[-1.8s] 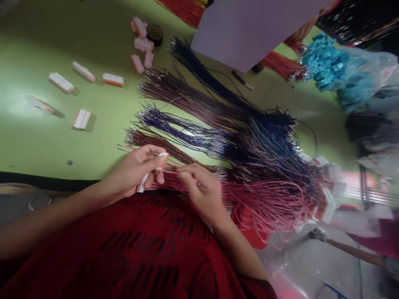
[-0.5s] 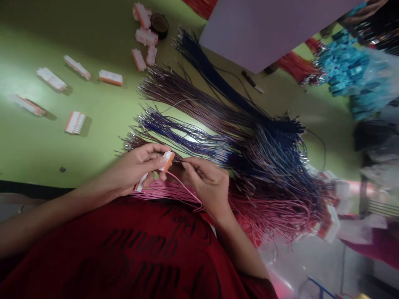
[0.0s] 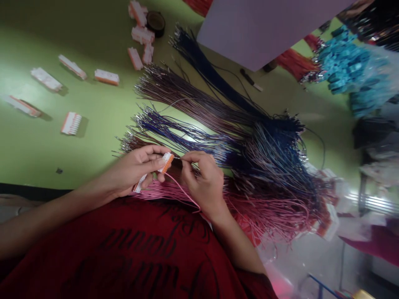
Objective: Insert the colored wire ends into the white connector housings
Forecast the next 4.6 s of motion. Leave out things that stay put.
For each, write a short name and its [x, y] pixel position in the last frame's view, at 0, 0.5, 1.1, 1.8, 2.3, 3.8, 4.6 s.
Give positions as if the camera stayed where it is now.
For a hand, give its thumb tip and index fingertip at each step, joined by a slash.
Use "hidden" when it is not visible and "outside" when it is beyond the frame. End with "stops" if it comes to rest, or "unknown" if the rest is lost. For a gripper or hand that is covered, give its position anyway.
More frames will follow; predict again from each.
white and orange connector housing: [166, 163] [167, 165] [169, 170] [168, 168] [168, 164] [166, 154] [166, 155]
white and orange connector housing: [140, 184] [141, 184] [141, 189] [140, 189] [143, 184] [143, 176] [141, 175]
pink wire: [186, 192] [186, 194] [188, 200] [187, 199] [190, 191] [187, 180] [186, 186]
brown wire: [177, 158] [175, 159] [176, 163] [176, 161] [182, 168] hidden hidden
left hand: [171, 162]/[169, 155] [175, 166]/[170, 157] [178, 171]/[172, 161] [175, 171]/[172, 160] [173, 163]/[170, 150] [172, 152]/[171, 146] [171, 152]/[171, 145]
right hand: [186, 159]/[178, 165] [176, 160]/[171, 167] [177, 166]/[173, 171] [176, 164]/[176, 167] [193, 147]/[188, 154] [187, 156]/[180, 160] [190, 156]/[181, 165]

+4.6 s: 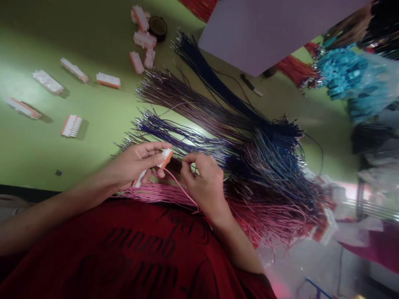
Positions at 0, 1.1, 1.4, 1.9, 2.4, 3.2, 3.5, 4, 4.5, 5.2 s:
white and orange connector housing: [165, 158] [165, 162] [166, 160] [170, 151] [168, 150] [167, 148] [167, 149] [168, 148] [167, 148] [168, 151]
white and orange connector housing: [140, 178] [140, 179] [141, 179] [146, 174] [144, 173] stops
pink wire: [185, 190] [187, 193] [188, 192] [197, 181] [195, 178] [190, 173] [189, 174] [180, 168] [183, 179] [187, 183]
dark purple wire: [177, 157] [174, 156] [175, 155] [187, 157] hidden hidden hidden hidden hidden hidden
gray wire: hidden hidden hidden hidden [203, 120] [187, 134] [190, 126] [182, 159] [178, 154] [175, 150]
left hand: [170, 156]/[171, 148] [171, 160]/[172, 154] [173, 159]/[171, 153] [172, 147]/[173, 142] [169, 147]/[171, 142] [171, 145]/[171, 140] [171, 146]/[171, 140] [170, 144]/[171, 138] [171, 144]/[172, 138] [172, 149]/[171, 143]
right hand: [189, 160]/[180, 169] [179, 159]/[171, 165] [177, 158]/[170, 162] [204, 123]/[197, 125] [208, 123]/[201, 123] [196, 149]/[192, 150] [202, 147]/[195, 150] [194, 155]/[186, 159] [187, 156]/[180, 161] [181, 153]/[172, 157]

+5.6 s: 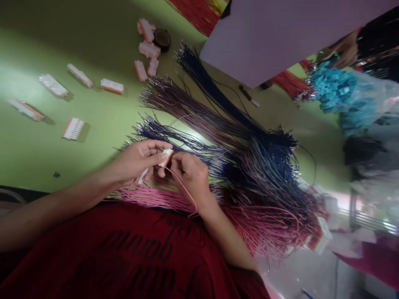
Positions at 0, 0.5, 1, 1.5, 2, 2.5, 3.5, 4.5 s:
pink wire: [186, 189] [189, 183] [190, 183] [190, 182] [189, 181] [187, 184] [190, 187] [188, 190]
dark blue wire: hidden hidden [243, 51] [229, 112] [177, 157] [196, 176] [175, 156] [174, 153]
dark blue wire: hidden hidden hidden hidden [192, 166] [199, 180] [192, 164] [187, 163]
left hand: [173, 156]/[170, 150] [166, 150]/[169, 146] [167, 151]/[169, 147] [165, 150]/[169, 146] [168, 151]/[170, 145] [170, 149]/[170, 145] [172, 155]/[171, 146] [169, 153]/[171, 146]
right hand: [177, 157]/[169, 163] [223, 111]/[217, 111] [236, 100]/[231, 100] [229, 114]/[224, 111] [179, 158]/[173, 163] [186, 164]/[179, 175] [177, 159]/[175, 165] [176, 157]/[171, 161]

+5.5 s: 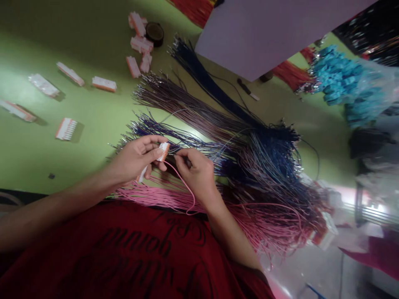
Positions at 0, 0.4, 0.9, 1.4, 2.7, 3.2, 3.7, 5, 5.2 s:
white and orange connector housing: [142, 174] [142, 173] [144, 178] [144, 178] [118, 154] hidden hidden [154, 172] [154, 175]
pink wire: [186, 184] [185, 187] [179, 191] [178, 192] hidden hidden hidden hidden hidden
pink wire: hidden hidden hidden hidden [187, 197] [179, 198] [166, 200] [159, 182] [156, 186]
left hand: [168, 150]/[167, 143] [169, 150]/[168, 142] [167, 153]/[169, 144] [168, 153]/[168, 145] [134, 148]/[137, 132] unknown
right hand: [178, 155]/[173, 159] [174, 155]/[170, 164] [172, 155]/[169, 168] [170, 155]/[166, 164] [192, 198]/[185, 193] [194, 283]/[188, 282] [173, 202]/[172, 205] [161, 186]/[155, 192] [158, 190]/[151, 193]

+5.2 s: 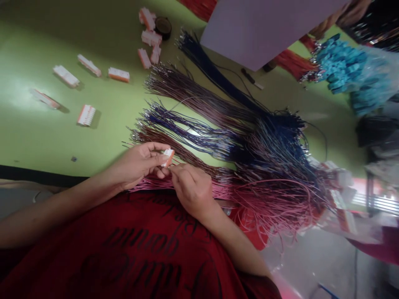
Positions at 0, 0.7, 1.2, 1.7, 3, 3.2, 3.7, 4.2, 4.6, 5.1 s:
white and orange connector housing: [168, 158] [170, 160] [164, 166] [166, 171] [177, 156] [171, 148] [173, 150] stops
pink wire: [171, 168] [173, 170] [191, 179] [185, 195] [191, 175] [191, 172] [186, 175] stops
brown wire: hidden hidden [208, 168] [203, 169] [163, 202] [185, 148] [183, 149] [183, 148] [181, 146] [180, 145]
left hand: [174, 159]/[168, 150] [178, 163]/[170, 153] [175, 169]/[166, 159] [177, 174]/[173, 165] [186, 162]/[183, 153] [179, 148]/[173, 140] [180, 150]/[178, 140] [182, 150]/[177, 143] [181, 150]/[176, 142] [182, 153]/[176, 144]
right hand: [173, 171]/[166, 175] [176, 173]/[170, 179] [216, 170]/[211, 173] [201, 172]/[199, 169] [188, 176]/[185, 169] [190, 149]/[189, 154] [190, 150]/[185, 154] [191, 149]/[185, 155] [186, 149]/[181, 156] [182, 147]/[177, 153]

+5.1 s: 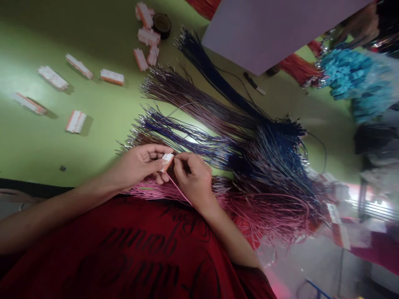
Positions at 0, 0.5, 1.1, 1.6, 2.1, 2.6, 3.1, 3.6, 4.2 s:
white and orange connector housing: [167, 162] [168, 166] [167, 163] [169, 163] [159, 158] [169, 152] [169, 154] [170, 156] [171, 158]
pink wire: [180, 189] [181, 194] [184, 189] [186, 188] [176, 185] [184, 176] [182, 178] [186, 183] [186, 185]
dark purple wire: hidden hidden [198, 155] [224, 160] [266, 93] [182, 150] stops
left hand: [178, 165]/[172, 153] [178, 171]/[172, 157] [175, 165]/[170, 155] [176, 162]/[174, 146] [167, 159]/[149, 130] [176, 152]/[176, 143] [176, 154]/[175, 145] [178, 156]/[176, 148] [177, 157]/[180, 150]
right hand: [178, 157]/[173, 163] [181, 163]/[176, 168] [203, 156]/[198, 162] [232, 159]/[229, 160] [247, 143]/[242, 142] [189, 155]/[182, 158] [189, 153]/[182, 160] [183, 151]/[176, 159] [182, 154]/[175, 159]

